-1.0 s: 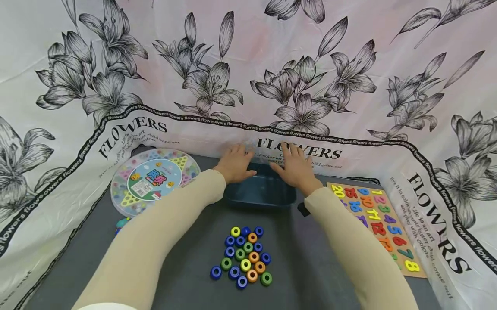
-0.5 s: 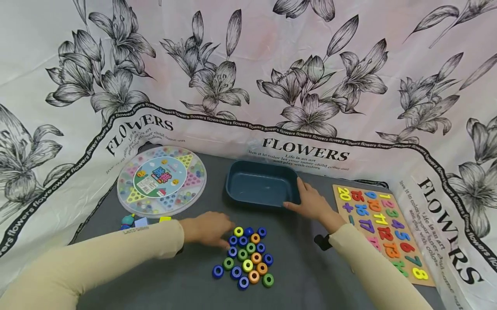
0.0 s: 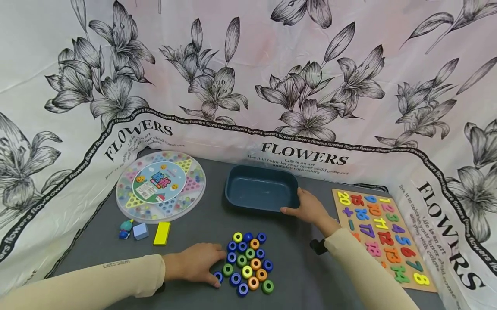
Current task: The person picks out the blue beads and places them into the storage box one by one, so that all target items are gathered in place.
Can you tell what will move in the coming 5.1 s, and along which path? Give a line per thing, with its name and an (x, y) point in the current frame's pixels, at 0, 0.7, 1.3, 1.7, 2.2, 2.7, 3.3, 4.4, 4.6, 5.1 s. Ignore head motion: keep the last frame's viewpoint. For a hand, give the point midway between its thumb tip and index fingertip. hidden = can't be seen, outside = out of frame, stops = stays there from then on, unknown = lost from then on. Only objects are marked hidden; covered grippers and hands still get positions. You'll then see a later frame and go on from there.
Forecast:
blue ring bead: (218, 277) (235, 206) (240, 193) (243, 186) stops
blue ring bead: (262, 238) (262, 238) (262, 238) (262, 238) (262, 238) (266, 237) (272, 236) (256, 180) (255, 182) (254, 184)
left hand: (228, 272) (244, 209) (251, 179) (249, 179) (260, 222) (273, 241) (278, 237) (262, 182) (260, 182) (264, 196)

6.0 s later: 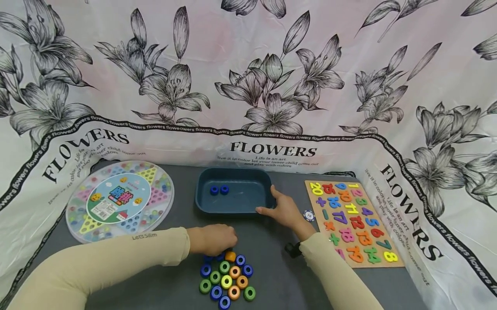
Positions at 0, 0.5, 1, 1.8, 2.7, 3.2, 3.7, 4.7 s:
blue ring bead: (227, 245) (229, 245) (241, 207) (238, 180) (240, 181) (264, 201) stops
yellow ring bead: (213, 246) (213, 246) (213, 246) (213, 246) (213, 246) (213, 246) (219, 247) (225, 246)
left hand: (230, 250) (234, 249) (250, 211) (244, 183) (244, 183) (236, 211) (218, 256) (225, 255)

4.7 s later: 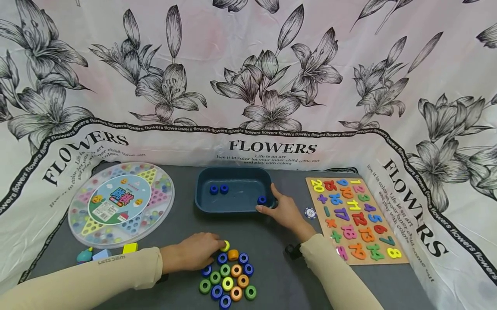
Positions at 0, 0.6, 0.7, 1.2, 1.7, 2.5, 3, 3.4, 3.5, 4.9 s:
blue ring bead: hidden hidden hidden hidden hidden hidden hidden (211, 255) (212, 256) (240, 170)
left hand: (224, 254) (226, 256) (227, 256) (228, 257) (224, 257) (227, 256) (225, 256) (216, 256) (217, 257) (244, 172)

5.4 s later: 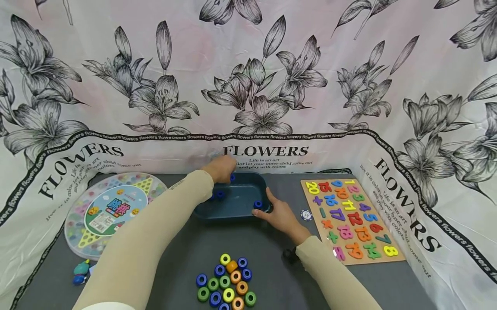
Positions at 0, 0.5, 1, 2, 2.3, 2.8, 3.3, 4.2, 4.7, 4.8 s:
blue ring bead: (232, 177) (232, 188) (236, 187) stops
blue ring bead: (202, 280) (202, 280) (202, 280) (211, 264) (218, 216) (225, 187) (225, 184) (249, 209) stops
blue ring bead: (220, 270) (220, 270) (220, 270) (220, 270) (220, 270) (220, 270) (220, 270) (220, 270) (220, 237) (221, 231)
yellow ring bead: (225, 259) (225, 259) (225, 259) (225, 259) (225, 259) (225, 259) (225, 259) (225, 259) (234, 254) (234, 253)
left hand: (234, 179) (235, 180) (219, 238) (215, 263) (226, 219) (232, 189) (233, 186) (226, 255) (228, 270) (229, 271)

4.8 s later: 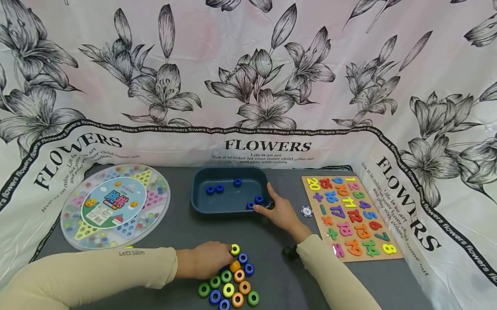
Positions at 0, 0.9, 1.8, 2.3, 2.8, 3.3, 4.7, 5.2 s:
blue ring bead: (222, 227) (223, 177) (225, 188) (234, 198) (243, 208) stops
blue ring bead: (243, 257) (243, 257) (243, 257) (243, 257) (244, 258) (245, 259) (226, 181) (226, 178)
left hand: (230, 267) (232, 181) (232, 181) (248, 228) (250, 265) (249, 259) (230, 184) (230, 182)

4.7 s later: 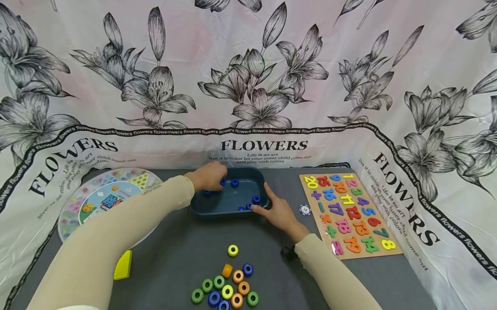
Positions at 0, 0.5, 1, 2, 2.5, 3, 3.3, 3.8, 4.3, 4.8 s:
blue ring bead: (223, 182) (222, 179) (222, 178) (233, 190) stops
blue ring bead: (248, 270) (248, 270) (248, 270) hidden hidden (244, 215) (228, 183) (223, 179) (221, 183) (228, 199)
left hand: (227, 184) (227, 183) (227, 181) (260, 271) (258, 274) (251, 218) (238, 187) (230, 182) stops

